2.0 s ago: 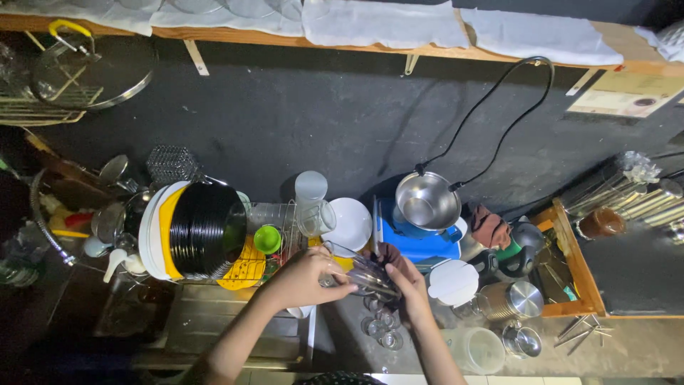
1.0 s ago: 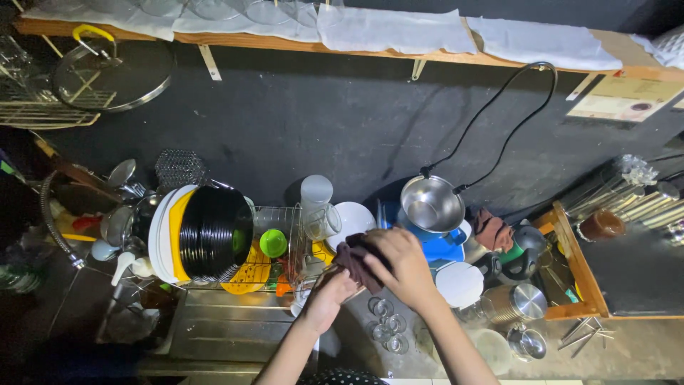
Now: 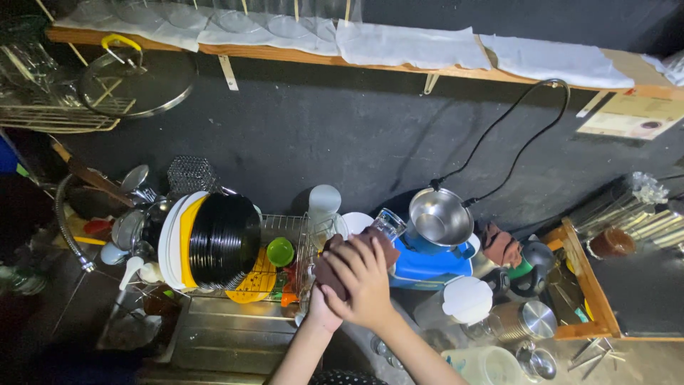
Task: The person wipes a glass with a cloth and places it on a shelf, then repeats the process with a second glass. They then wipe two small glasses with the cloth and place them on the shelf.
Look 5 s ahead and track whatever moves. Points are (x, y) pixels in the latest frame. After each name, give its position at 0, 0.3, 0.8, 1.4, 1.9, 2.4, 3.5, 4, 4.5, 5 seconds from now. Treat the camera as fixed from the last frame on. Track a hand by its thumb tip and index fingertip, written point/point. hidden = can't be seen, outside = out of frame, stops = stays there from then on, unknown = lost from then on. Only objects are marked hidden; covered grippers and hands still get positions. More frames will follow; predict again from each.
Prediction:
tall clear glass: (363, 248) (358, 253) (372, 251) (362, 250) (355, 260) (345, 260) (354, 287) (361, 257) (361, 235) (358, 235)
dark brown cloth: (353, 262) (362, 251) (358, 256) (353, 259) (366, 254) (359, 243) (333, 262) (339, 254) (374, 221) (356, 231)
left hand: (323, 263)/(343, 245) (309, 255)/(348, 244) (309, 254)/(353, 243) (297, 260)/(341, 246) (301, 269)/(328, 258) (302, 274)/(341, 269) (329, 293)/(343, 265) (318, 262)/(334, 244) (330, 257)/(350, 248) (320, 253)/(349, 244)
right hand: (325, 296)/(330, 260) (360, 280)/(358, 250) (342, 294)/(338, 267) (331, 292)/(327, 267) (316, 270)/(319, 256) (338, 249)/(348, 243) (351, 280)/(316, 278) (384, 252)/(353, 238) (371, 238)/(398, 214) (364, 249)/(381, 225)

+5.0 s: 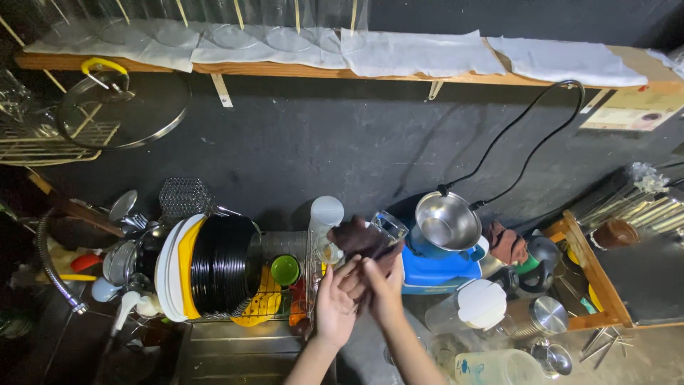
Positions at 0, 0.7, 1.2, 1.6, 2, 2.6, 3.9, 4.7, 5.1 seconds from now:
tall clear glass: (366, 248) (361, 265) (364, 257) (356, 271) (352, 280) (333, 294) (289, 278) (357, 246) (400, 225)
dark brown cloth: (363, 244) (389, 232) (369, 270) (382, 242) (373, 251) (370, 267) (318, 285) hidden hidden
left hand: (327, 270)/(356, 258) (381, 330)/(379, 279) (327, 278)/(352, 269) (326, 286)/(345, 276) (326, 292)/(345, 282) (312, 301)/(331, 289) (254, 302)/(276, 286) (321, 260)/(336, 255) (359, 255)/(348, 232)
right hand: (374, 263)/(387, 235) (393, 233)/(393, 221) (350, 281)/(377, 254) (373, 262)/(383, 230) (361, 267)/(362, 234) (353, 276)/(361, 241) (320, 272)/(323, 269) (329, 289)/(343, 251) (367, 261)/(396, 220)

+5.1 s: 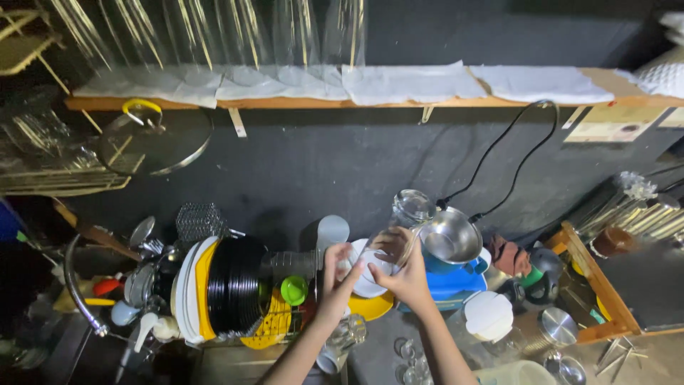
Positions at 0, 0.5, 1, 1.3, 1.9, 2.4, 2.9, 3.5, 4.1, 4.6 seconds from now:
tall clear glass: (395, 230) (465, 129) (451, 21) (422, 27) (398, 34) (399, 28) (396, 48) (396, 48) hidden hidden
small clear glass: (430, 384) (430, 384) (430, 384) (430, 384) (430, 384) (430, 384) (430, 384) (430, 384) (430, 384) outside
left hand: (363, 263)/(351, 244) (435, 182)/(411, 127) (417, 74)/(395, 20) (371, 48)/outside (358, 67)/(348, 1) (359, 72)/(349, 16) (351, 87)/(348, 41) (375, 250)/(377, 235) (420, 380)/(417, 364) outside/(434, 369)
right hand: (370, 269)/(393, 229) (400, 184)/(436, 128) (404, 82)/(419, 29) (388, 72)/(409, 40) (369, 75)/(403, 44) (369, 76)/(411, 37) (386, 77)/(436, 37) (420, 248)/(419, 240) (444, 371)/(446, 367) outside/(457, 384)

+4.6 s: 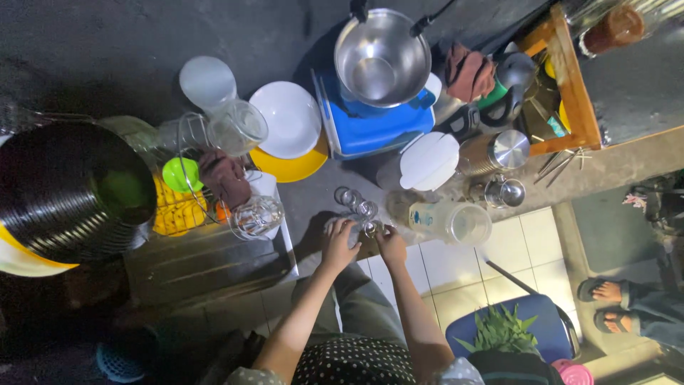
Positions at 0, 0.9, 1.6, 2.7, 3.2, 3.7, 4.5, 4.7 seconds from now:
dark brown cloth: (224, 178) (224, 178) (216, 163) (376, 194) (373, 213) (346, 204) (335, 191) (334, 199)
small clear glass: (370, 231) (362, 218) (183, 229) (263, 189) (338, 207) (330, 204) (314, 197) (313, 204)
left hand: (360, 243)/(356, 222) (368, 235)/(364, 204) (202, 250)/(166, 222) (251, 215)/(258, 181) (325, 197)/(345, 193) (324, 186)/(336, 194) (302, 179)/(304, 151) (317, 187)/(310, 160)
right hand: (375, 229)/(385, 222) (382, 217)/(379, 216) (215, 187)/(211, 163) (372, 217)/(365, 181) (368, 251)/(384, 224) (352, 258)/(337, 218) (333, 241)/(341, 210) (323, 243)/(332, 227)

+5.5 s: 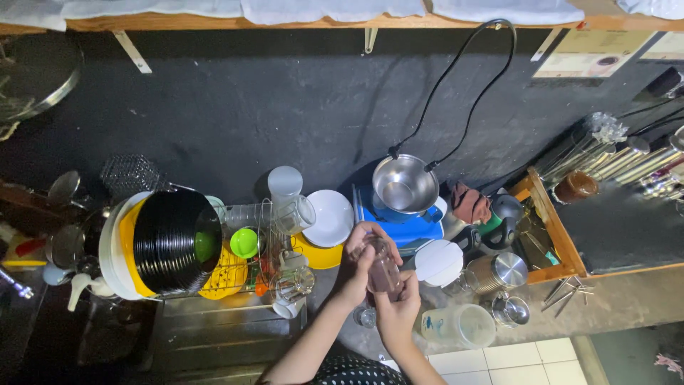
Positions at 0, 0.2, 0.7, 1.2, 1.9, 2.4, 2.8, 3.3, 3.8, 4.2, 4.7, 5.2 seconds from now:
dark brown cloth: (385, 276) (381, 285) (384, 267) (373, 280) (373, 269) (380, 259) (372, 269) (379, 272) (379, 263) (379, 271) (380, 260) (381, 277)
small clear glass: (379, 263) (376, 262) (373, 252) (366, 259) (370, 263) (377, 245) (361, 251) (366, 253) (366, 249) (365, 255) (367, 247) (336, 237)
left hand: (372, 246)/(382, 237) (378, 252)/(384, 239) (379, 237)/(372, 227) (384, 270)/(388, 236) (390, 279)/(379, 238) (372, 249)/(376, 220) (379, 252)/(376, 228) (376, 265)/(371, 226) (368, 249)/(371, 229) (373, 253)/(371, 230) (372, 258)/(371, 224) (329, 234)/(336, 220)
right hand: (376, 280)/(391, 282) (382, 284)/(377, 280) (377, 270)/(395, 281) (384, 271)/(371, 279) (380, 282)/(374, 289) (385, 259)/(383, 263) (372, 266)/(374, 274) (388, 262)/(376, 263) (378, 264)/(389, 265) (376, 273)/(389, 279) (398, 256)/(388, 252) (399, 277)/(401, 269)

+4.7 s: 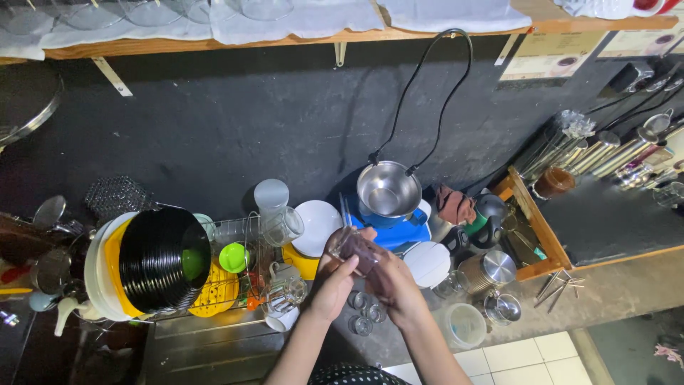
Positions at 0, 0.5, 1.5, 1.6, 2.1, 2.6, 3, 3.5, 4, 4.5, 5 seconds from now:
dark brown cloth: (366, 262) (367, 278) (383, 244) (389, 244) (385, 254) (347, 260) (330, 250) (323, 243) (331, 243) (312, 262) (328, 257)
small clear glass: (351, 249) (322, 243) (354, 255) (358, 253) (357, 249) (342, 253) (328, 238) (317, 246) (321, 239) (322, 223) (318, 254)
left hand: (355, 259)/(353, 227) (314, 241)/(321, 226) (363, 262)/(339, 241) (368, 258)/(346, 241) (349, 258)/(363, 250) (331, 256)/(343, 245) (309, 245)/(328, 235) (306, 241)/(316, 238) (298, 241)/(318, 236) (301, 244)/(318, 231) (308, 253)/(319, 252)
right hand: (382, 257)/(373, 254) (384, 277)/(386, 269) (371, 247)/(380, 223) (373, 248)/(385, 226) (396, 253)/(397, 234) (343, 273)/(338, 251) (324, 275)/(315, 251) (319, 240)/(316, 221) (343, 224)/(322, 219) (314, 268)/(320, 236) (327, 245)/(313, 237)

